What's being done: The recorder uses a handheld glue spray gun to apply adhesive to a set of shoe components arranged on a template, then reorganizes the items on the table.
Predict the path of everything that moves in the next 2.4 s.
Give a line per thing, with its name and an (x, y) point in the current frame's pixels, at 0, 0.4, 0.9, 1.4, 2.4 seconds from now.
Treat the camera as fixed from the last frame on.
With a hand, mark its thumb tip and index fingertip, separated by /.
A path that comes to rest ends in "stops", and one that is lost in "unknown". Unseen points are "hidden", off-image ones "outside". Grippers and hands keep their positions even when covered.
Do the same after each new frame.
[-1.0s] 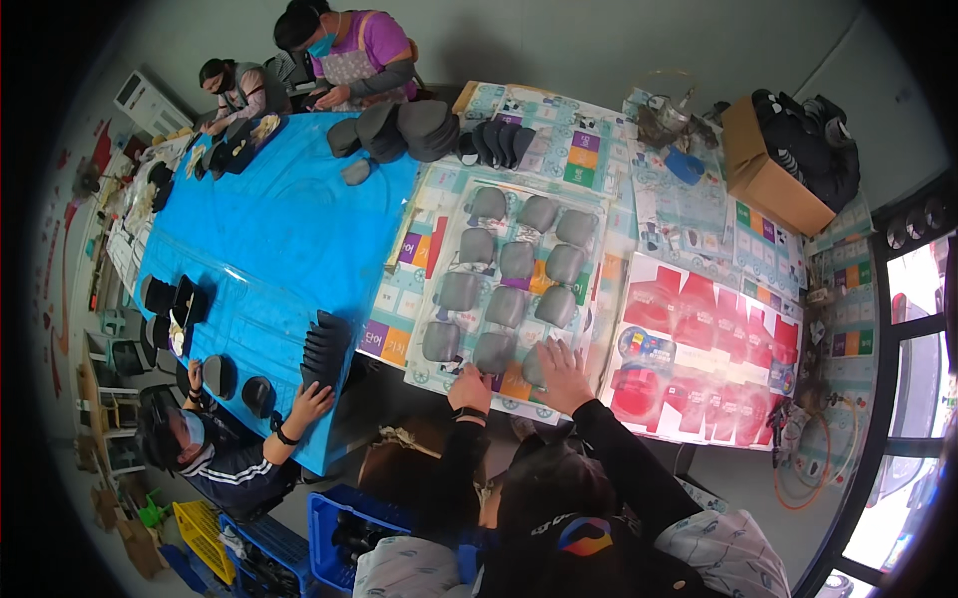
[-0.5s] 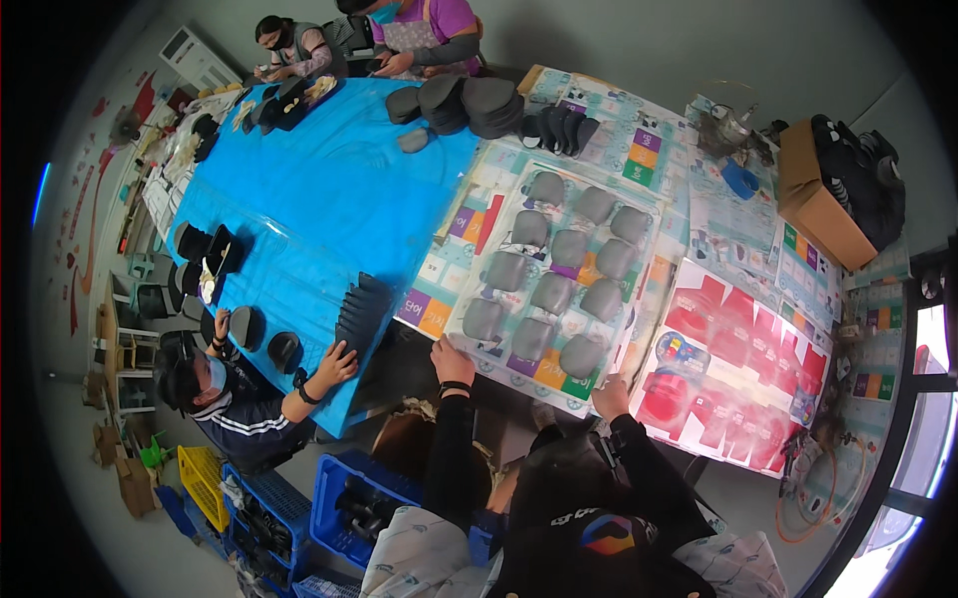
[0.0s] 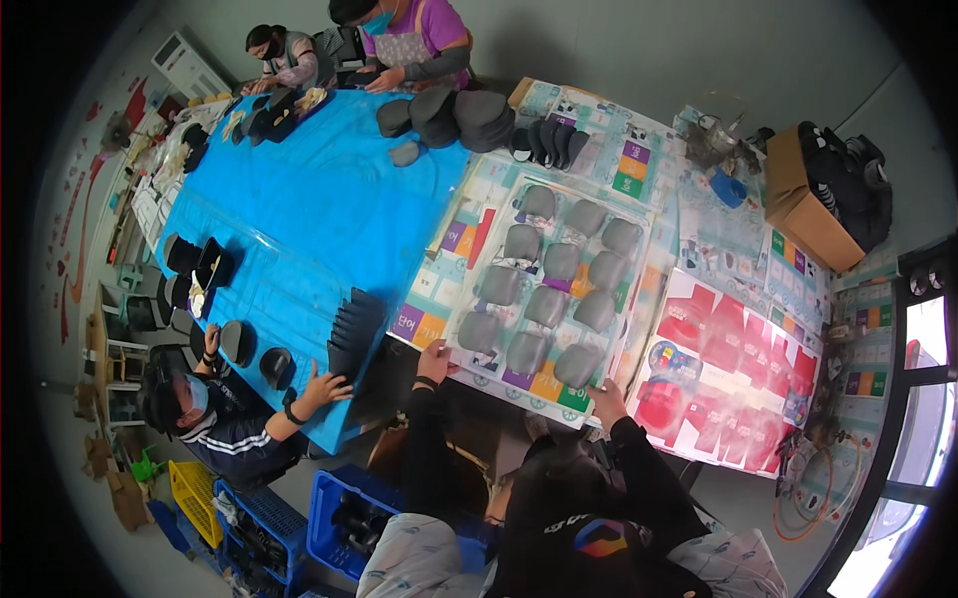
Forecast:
patterned template board with grey shoe pieces: (551, 290) (556, 287) (536, 277) (469, 257) (410, 244)
left hand: (448, 347)/(446, 340) (458, 365)/(457, 349) (464, 389)/(459, 376) (464, 381)/(456, 371) (458, 344)/(447, 346)
right hand: (586, 386)/(594, 381) (598, 383)/(607, 369) (604, 355)/(607, 339) (574, 285)/(570, 271) (501, 213)/(496, 199)

